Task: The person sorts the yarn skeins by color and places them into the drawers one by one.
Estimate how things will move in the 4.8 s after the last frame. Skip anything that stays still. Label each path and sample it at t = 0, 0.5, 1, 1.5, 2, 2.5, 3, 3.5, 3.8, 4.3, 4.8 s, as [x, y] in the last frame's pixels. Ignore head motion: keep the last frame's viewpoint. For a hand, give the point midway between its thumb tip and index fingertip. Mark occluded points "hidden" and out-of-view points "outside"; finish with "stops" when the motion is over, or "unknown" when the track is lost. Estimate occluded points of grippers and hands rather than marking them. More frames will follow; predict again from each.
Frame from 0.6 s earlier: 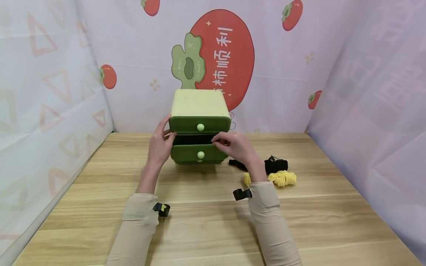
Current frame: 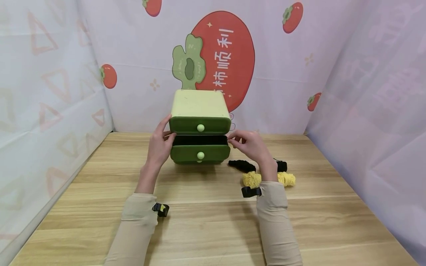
slim black yarn skein: [242, 166] [242, 166] [242, 166] [242, 166] [242, 165] [241, 163] [241, 157] [241, 148] [241, 143] [235, 137] [227, 136]
right hand: [229, 141] [234, 144] [236, 151] [238, 157] [240, 162] [239, 162] [240, 156] [242, 148] [241, 143] [235, 138] [228, 137]

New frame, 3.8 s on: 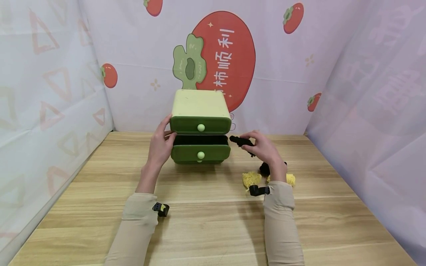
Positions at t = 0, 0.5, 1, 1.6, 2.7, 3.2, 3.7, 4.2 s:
slim black yarn skein: [242, 143] [238, 138] [232, 137] [223, 137] [204, 139] [200, 140] hidden hidden
right hand: [242, 143] [235, 138] [228, 137] [217, 136] [199, 140] [196, 141] [195, 144] [201, 141]

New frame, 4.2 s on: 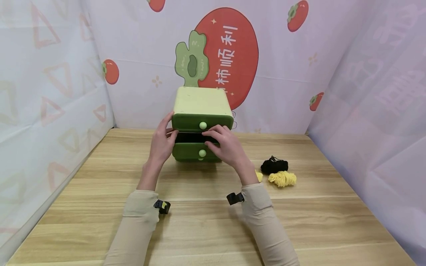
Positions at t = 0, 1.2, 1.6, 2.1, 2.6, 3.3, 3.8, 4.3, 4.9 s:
right hand: [204, 140] [242, 132] [248, 131] [255, 136] [257, 141] [265, 153] [266, 161] [270, 163] [266, 152]

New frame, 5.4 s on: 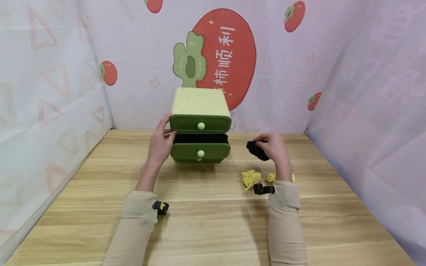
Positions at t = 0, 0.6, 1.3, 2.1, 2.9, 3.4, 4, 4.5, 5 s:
thick black yarn skein: [258, 150] [244, 143] [232, 139] [217, 137] hidden hidden hidden hidden hidden
right hand: [257, 142] [244, 135] [229, 131] [212, 132] [208, 136] [216, 137] [215, 136] [206, 149] [200, 157]

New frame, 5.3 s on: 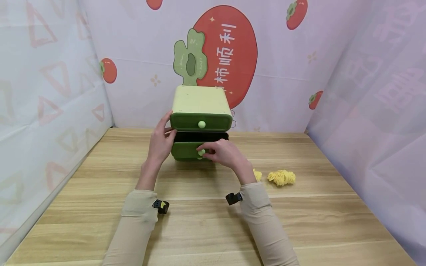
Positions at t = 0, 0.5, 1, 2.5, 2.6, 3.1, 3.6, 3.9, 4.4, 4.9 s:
green drawer with round knob: [200, 149] [199, 146] [199, 142] [200, 139] stops
right hand: [201, 155] [200, 152] [200, 145] [201, 150] [200, 152] [200, 157] [199, 155] [199, 156] [199, 161] [199, 168]

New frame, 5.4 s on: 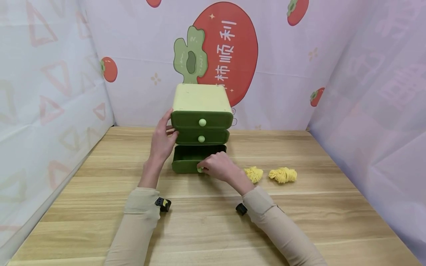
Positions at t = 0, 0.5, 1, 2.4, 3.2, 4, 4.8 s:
yellow yarn skein: [254, 174] [254, 174] [254, 174] [254, 174] [253, 177] [253, 176] [237, 162]
right hand: [200, 171] [201, 172] [206, 164] [249, 164] [254, 177] [253, 178] [241, 164]

